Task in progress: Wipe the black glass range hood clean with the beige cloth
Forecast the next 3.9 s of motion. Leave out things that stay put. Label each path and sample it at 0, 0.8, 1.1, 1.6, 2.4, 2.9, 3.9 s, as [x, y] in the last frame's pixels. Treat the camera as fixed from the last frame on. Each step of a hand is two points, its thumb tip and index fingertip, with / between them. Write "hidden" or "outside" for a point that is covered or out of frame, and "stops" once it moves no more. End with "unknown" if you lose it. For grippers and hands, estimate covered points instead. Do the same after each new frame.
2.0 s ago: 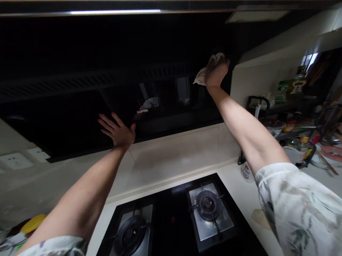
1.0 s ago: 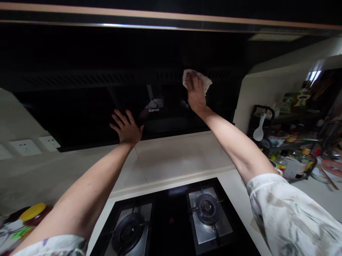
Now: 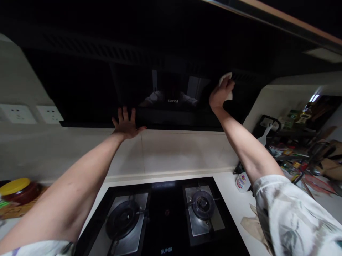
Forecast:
white wiping cloth: [227, 82] [197, 81] [226, 88] [197, 92] [256, 91] [241, 86] [210, 83]
right hand: [219, 86]/[225, 76] [190, 83]/[183, 78] [219, 94]/[217, 85] [198, 98]/[192, 88] [250, 91]/[259, 83] [224, 82]/[231, 71] [198, 81]/[209, 71]

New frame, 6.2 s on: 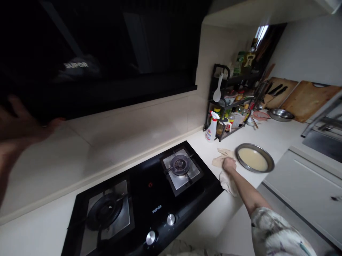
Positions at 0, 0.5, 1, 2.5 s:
beige cloth: [223, 158] [209, 138] [183, 31] [93, 16]
right hand: [221, 158]/[224, 157] [215, 132]/[209, 131] [186, 37]/[185, 36] [85, 36]/[75, 13]

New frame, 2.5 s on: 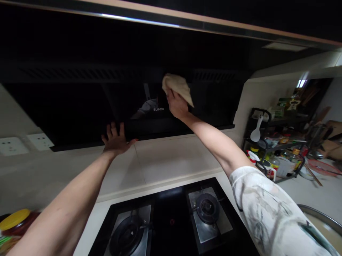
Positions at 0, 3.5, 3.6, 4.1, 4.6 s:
beige cloth: [178, 87] [239, 120] [235, 124] [182, 127] [226, 121]
right hand: [168, 94]/[167, 84] [238, 118]/[233, 118] [233, 123]/[230, 120] [176, 134]/[173, 128] [220, 124]/[221, 120]

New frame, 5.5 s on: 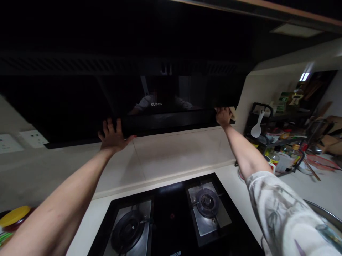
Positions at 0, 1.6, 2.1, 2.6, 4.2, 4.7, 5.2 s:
beige cloth: hidden [228, 120] [225, 121] [222, 122] [219, 77] [182, 89] [160, 129]

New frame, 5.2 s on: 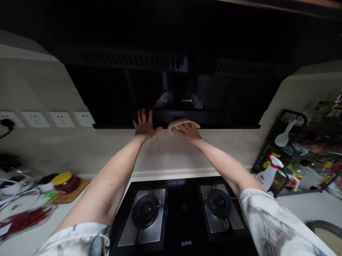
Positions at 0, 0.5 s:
beige cloth: [182, 125] [208, 124]
right hand: [181, 135]/[177, 131] [202, 129]/[199, 122]

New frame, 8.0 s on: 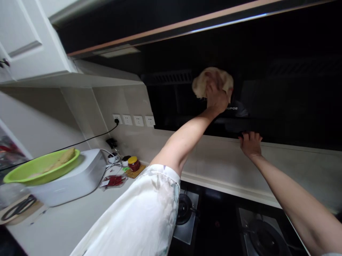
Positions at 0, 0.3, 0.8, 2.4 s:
beige cloth: [212, 82] [182, 84] [156, 87] [185, 79]
left hand: [226, 85]/[218, 77] [195, 90]/[189, 76] [170, 79]/[177, 81] [204, 77]/[202, 80]

